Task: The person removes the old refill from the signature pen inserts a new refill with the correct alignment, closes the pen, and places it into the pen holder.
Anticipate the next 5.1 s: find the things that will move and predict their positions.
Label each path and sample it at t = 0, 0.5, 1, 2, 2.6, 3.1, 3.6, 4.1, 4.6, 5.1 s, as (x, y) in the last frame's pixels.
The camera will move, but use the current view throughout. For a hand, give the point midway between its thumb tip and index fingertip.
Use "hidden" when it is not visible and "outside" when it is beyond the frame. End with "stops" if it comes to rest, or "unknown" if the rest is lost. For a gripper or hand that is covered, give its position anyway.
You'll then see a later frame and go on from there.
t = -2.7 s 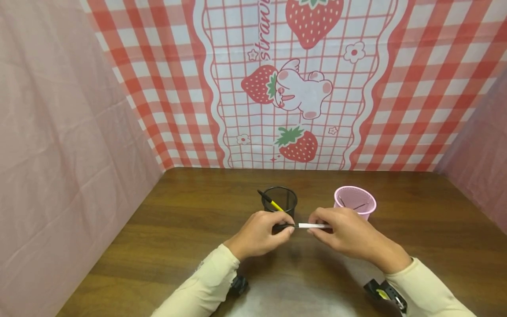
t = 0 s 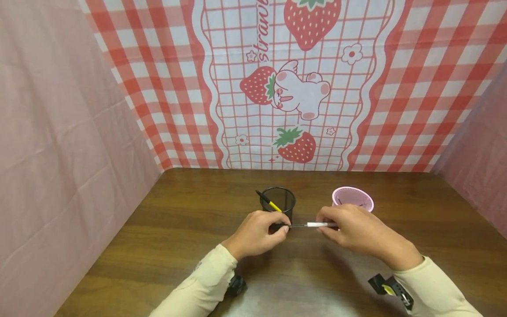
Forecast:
white pen barrel: (322, 225) (325, 225) (326, 225) (324, 237) (326, 242) (328, 244) (327, 244) (327, 243) (327, 243) (324, 248)
right hand: (322, 228) (325, 227) (326, 229) (328, 239) (332, 245) stops

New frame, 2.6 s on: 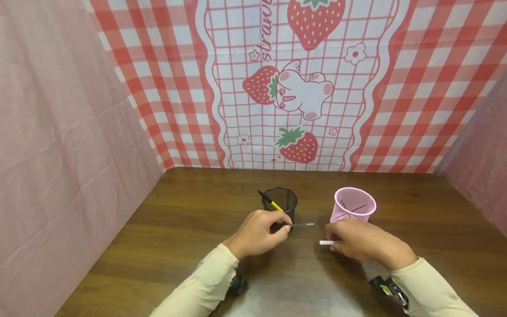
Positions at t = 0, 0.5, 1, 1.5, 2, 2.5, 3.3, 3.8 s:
right hand: (335, 246) (337, 248) (336, 248) (336, 248) (336, 248) (335, 248) (323, 237) (318, 232)

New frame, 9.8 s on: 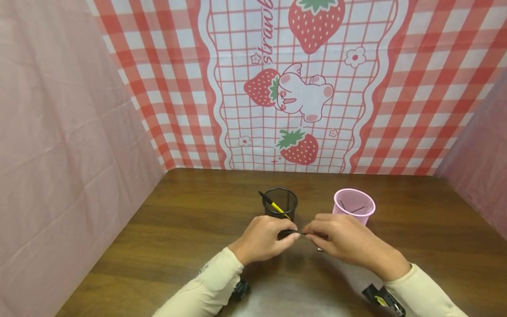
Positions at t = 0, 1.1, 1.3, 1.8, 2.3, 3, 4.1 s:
thin pen refill: (304, 234) (305, 231) (305, 231) (309, 229) (312, 227) (314, 220) (314, 219)
right hand: (309, 236) (314, 232) (316, 232) (319, 231) (321, 229) (323, 223) (322, 222)

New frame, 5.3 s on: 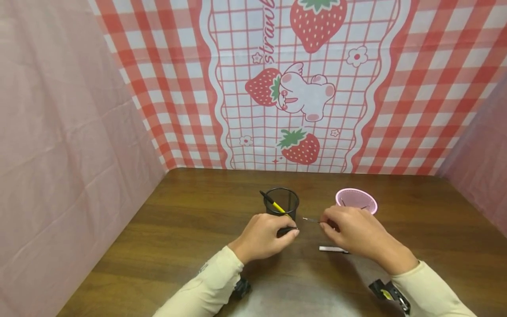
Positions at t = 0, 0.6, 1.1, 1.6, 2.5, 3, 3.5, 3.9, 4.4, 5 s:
thin pen refill: (318, 221) (318, 226) (317, 231) (316, 237) (316, 246) (315, 249) stops
right hand: (327, 224) (326, 229) (325, 233) (324, 237) (324, 246) (322, 249) (321, 244) (322, 237) (326, 234) (328, 226)

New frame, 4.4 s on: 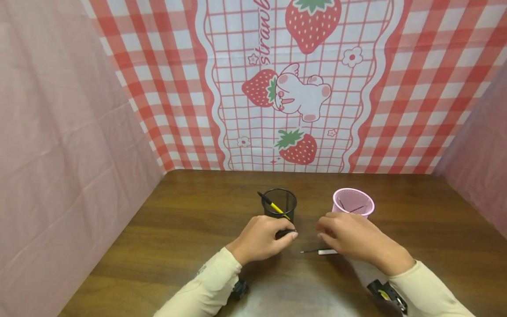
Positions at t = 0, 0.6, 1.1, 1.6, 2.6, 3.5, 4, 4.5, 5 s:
right hand: (323, 234) (325, 226) (330, 221) (338, 215) (356, 202) (356, 205) (353, 202) (349, 200) (347, 200)

